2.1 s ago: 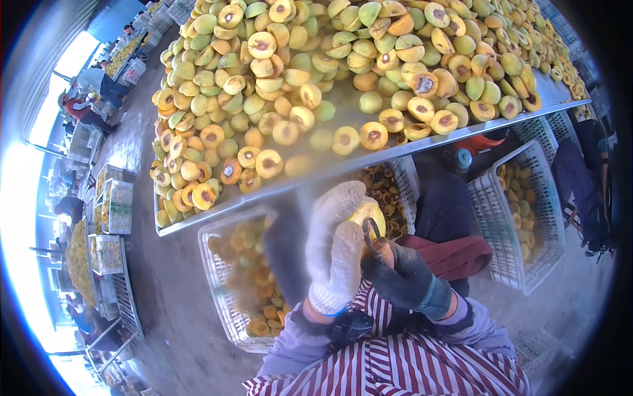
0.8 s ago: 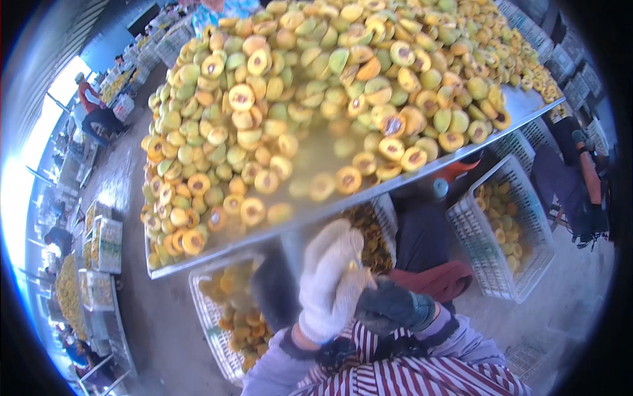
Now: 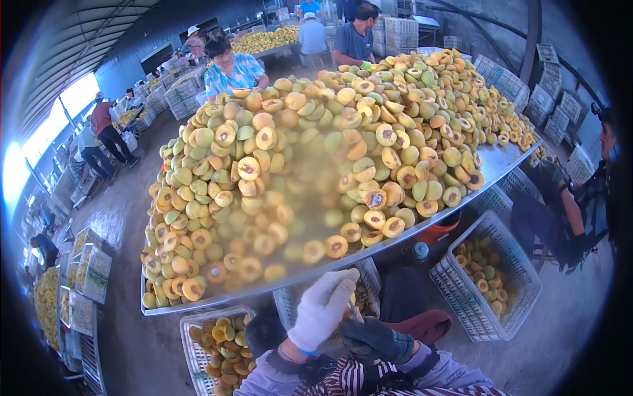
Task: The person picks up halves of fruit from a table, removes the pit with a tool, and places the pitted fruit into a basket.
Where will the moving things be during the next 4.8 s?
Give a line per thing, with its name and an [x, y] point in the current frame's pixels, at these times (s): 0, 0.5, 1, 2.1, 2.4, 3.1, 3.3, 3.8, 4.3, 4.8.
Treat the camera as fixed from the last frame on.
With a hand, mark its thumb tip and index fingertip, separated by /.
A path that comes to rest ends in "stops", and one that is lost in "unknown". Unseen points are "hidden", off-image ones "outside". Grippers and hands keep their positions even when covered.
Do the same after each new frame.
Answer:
metal loop pitting tool: [356, 313] hidden hidden [364, 323] [362, 327] [349, 330] [353, 333] [350, 316] [353, 313] [353, 310]
yellow peach half: [351, 298] hidden hidden [353, 306] [347, 312] [349, 313] [348, 311] [344, 305] [252, 321] hidden
left hand: [349, 289]/[352, 277] [367, 292]/[362, 275] [359, 285]/[356, 276] [356, 304]/[362, 285] [357, 308]/[361, 295] [339, 303]/[350, 288] [354, 309]/[356, 295] [327, 289]/[339, 282] [242, 315]/[241, 304] [314, 277]/[307, 269]
right hand: [344, 328]/[358, 347] [362, 336]/[355, 332] [364, 318]/[372, 337] [380, 330]/[368, 348] [374, 336]/[363, 349] [350, 348]/[366, 364] [355, 342]/[366, 356] [358, 325]/[367, 341] [357, 328]/[367, 345] [347, 328]/[360, 340]

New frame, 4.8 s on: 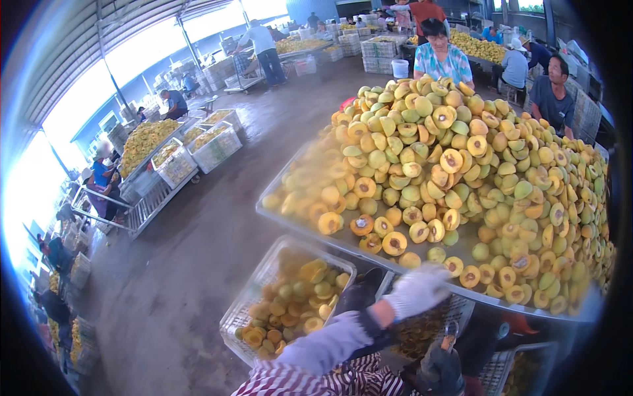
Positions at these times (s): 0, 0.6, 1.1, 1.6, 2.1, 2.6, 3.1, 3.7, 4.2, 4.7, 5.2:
metal loop pitting tool: [449, 338] [461, 330] [455, 329] [450, 332] [445, 334] [435, 334] [429, 335] [431, 340] [442, 344] [441, 351] [428, 349]
yellow peach half: [453, 266] [445, 265] [439, 263] [433, 284] [424, 310] [428, 311] [425, 316] [442, 321] [450, 321] [438, 320] [426, 320]
left hand: [441, 289]/[441, 278] [445, 269]/[447, 264] [444, 259]/[448, 252] [455, 345]/[466, 329] [430, 301]/[437, 292] [424, 291]/[437, 289] [416, 296]/[427, 286] [444, 308]/[452, 303] [462, 316]/[465, 310] [463, 329]/[470, 313] [429, 298]/[439, 303]
right hand: [432, 348]/[430, 365] [451, 339]/[445, 358] [444, 336]/[440, 353] unknown

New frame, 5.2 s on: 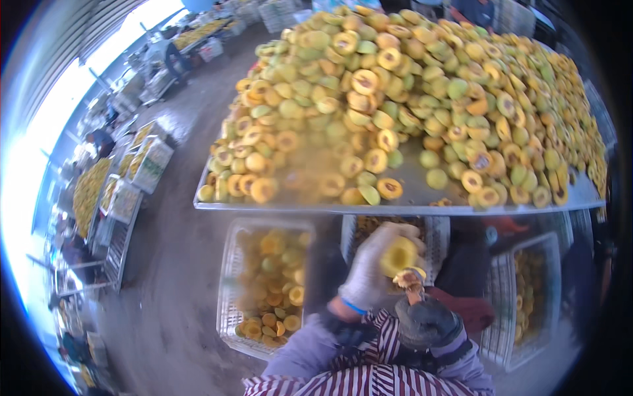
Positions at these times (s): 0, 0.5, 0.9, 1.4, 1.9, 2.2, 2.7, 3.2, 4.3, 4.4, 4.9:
metal loop pitting tool: [413, 288] [401, 279] [420, 267] [417, 271] [430, 263] [415, 276] [416, 274] [426, 276] [449, 265] [437, 273] [411, 283]
orange-yellow peach half: [390, 188] [390, 188] [398, 197] [403, 231] [411, 253] [415, 248] [412, 261] [432, 256] [410, 280] [402, 272] [409, 269]
left hand: [392, 232]/[407, 234] [381, 198]/[376, 187] [400, 194]/[394, 182] [408, 229]/[404, 211] [413, 240]/[422, 232] [402, 230]/[415, 224] [396, 237]/[411, 231] [421, 256]/[424, 234] [418, 285]/[425, 258] [412, 264]/[416, 251] [398, 252]/[406, 239]
right hand: [417, 307]/[420, 325] [393, 307]/[389, 308] [403, 307]/[418, 300] [407, 274]/[412, 279] [423, 270]/[417, 277] [410, 285]/[406, 285] [407, 293]/[401, 285] [415, 300]/[408, 293] [435, 277]/[436, 286] [425, 285]/[426, 292] [403, 296]/[399, 293]

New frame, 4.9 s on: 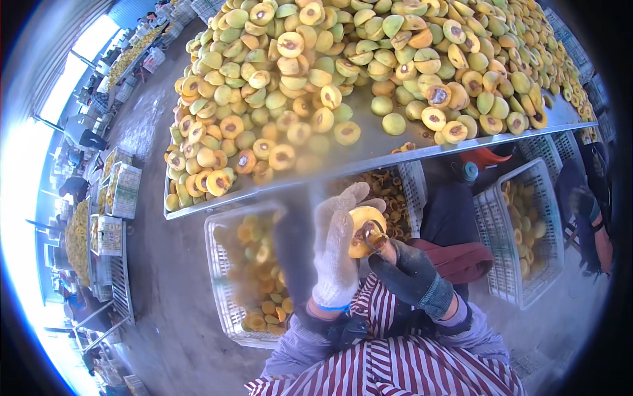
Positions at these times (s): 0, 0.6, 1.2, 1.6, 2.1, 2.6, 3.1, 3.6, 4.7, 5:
metal loop pitting tool: [380, 243] [390, 247] [398, 246] [400, 246] [387, 240] [389, 225] [376, 224] [367, 224] [371, 227] [376, 234]
orange-yellow peach half: [365, 231] [379, 217] [396, 221] [408, 224] [389, 212] hidden hidden hidden hidden hidden
yellow-green peach half: [299, 133] [299, 133] [299, 133] [299, 133] [299, 133] [299, 133] [286, 122] [356, 175] [353, 210] [361, 209]
left hand: [346, 215]/[358, 197] [368, 219]/[370, 198] [404, 209]/[408, 189] [417, 209]/[422, 195] [371, 176]/[405, 184] [256, 217]/[254, 208] [307, 137]/[290, 128] [362, 186]/[347, 156] [331, 195]/[349, 183] [347, 203]/[353, 182]
right hand: [374, 259]/[370, 257] [373, 261]/[370, 271] [380, 264]/[386, 281] [395, 264]/[407, 287] [395, 265]/[377, 284] [383, 250]/[393, 266] [366, 245]/[375, 254] [363, 240]/[369, 236] [368, 246]/[366, 234] [364, 253]/[360, 253]

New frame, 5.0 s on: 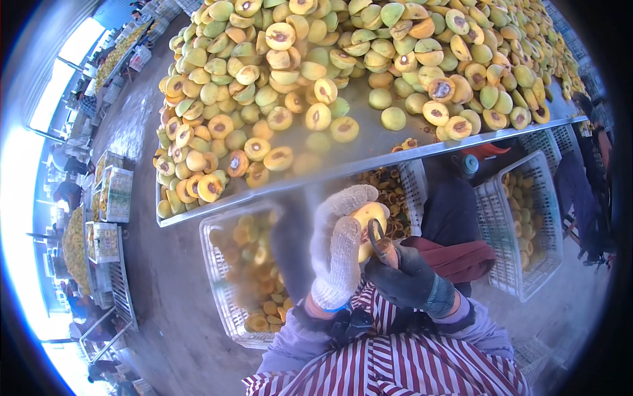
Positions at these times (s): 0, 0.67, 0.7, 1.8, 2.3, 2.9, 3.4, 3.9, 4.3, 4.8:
metal loop pitting tool: [382, 245] [380, 240] [380, 241] [386, 247] [394, 240] [426, 217] [420, 217] [414, 212] [391, 233] [383, 239]
yellow-green peach half: [368, 227] [371, 224] [372, 224] [413, 232] [415, 228] [378, 230] [399, 242] [390, 240] [367, 221] [380, 238]
left hand: [352, 220]/[357, 192] [334, 220]/[358, 194] [336, 222]/[357, 195] [365, 230]/[372, 197] [366, 207]/[383, 183] [377, 229]/[374, 203] [397, 237]/[368, 203] [395, 232]/[374, 208] [342, 200]/[351, 184] [345, 219]/[358, 195]
right hand: [369, 264]/[365, 265] [370, 262]/[365, 257] [369, 262]/[364, 257] [370, 267]/[366, 263] [371, 272]/[367, 262] [400, 239]/[401, 231] [392, 246]/[399, 219] [394, 244]/[400, 215] [374, 266]/[371, 249] [377, 262]/[376, 250]

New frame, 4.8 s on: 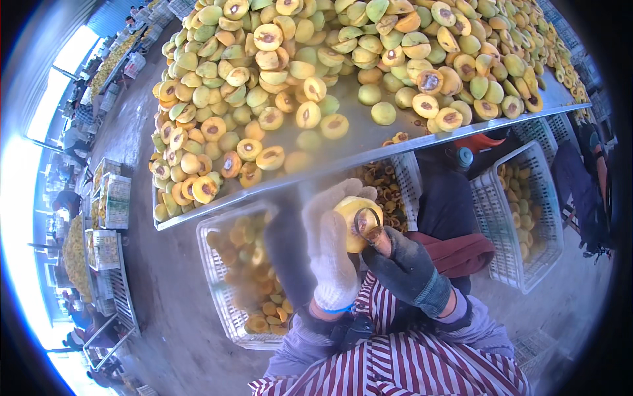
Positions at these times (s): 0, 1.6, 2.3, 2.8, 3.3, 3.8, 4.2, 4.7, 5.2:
metal loop pitting tool: [374, 232] [412, 231] [402, 240] [413, 256] [409, 256] [395, 239] [393, 239] [371, 238] [372, 226]
yellow-green peach half: [357, 223] hidden [405, 215] [408, 233] [426, 233] [399, 222] [307, 221] hidden hidden
left hand: [331, 211]/[345, 188] [409, 201]/[426, 179] [409, 218]/[413, 194] [430, 234]/[447, 209] [430, 227]/[440, 212] [380, 193]/[404, 183] [299, 206]/[303, 189] [328, 250]/[311, 213] [363, 225]/[363, 211]
right hand: [369, 255]/[367, 243] [396, 240]/[416, 268] [389, 263]/[390, 280] [408, 270]/[415, 299] [409, 276]/[427, 300] [397, 261]/[411, 290] [385, 277]/[393, 284] [367, 264]/[378, 268] [358, 250]/[362, 249]

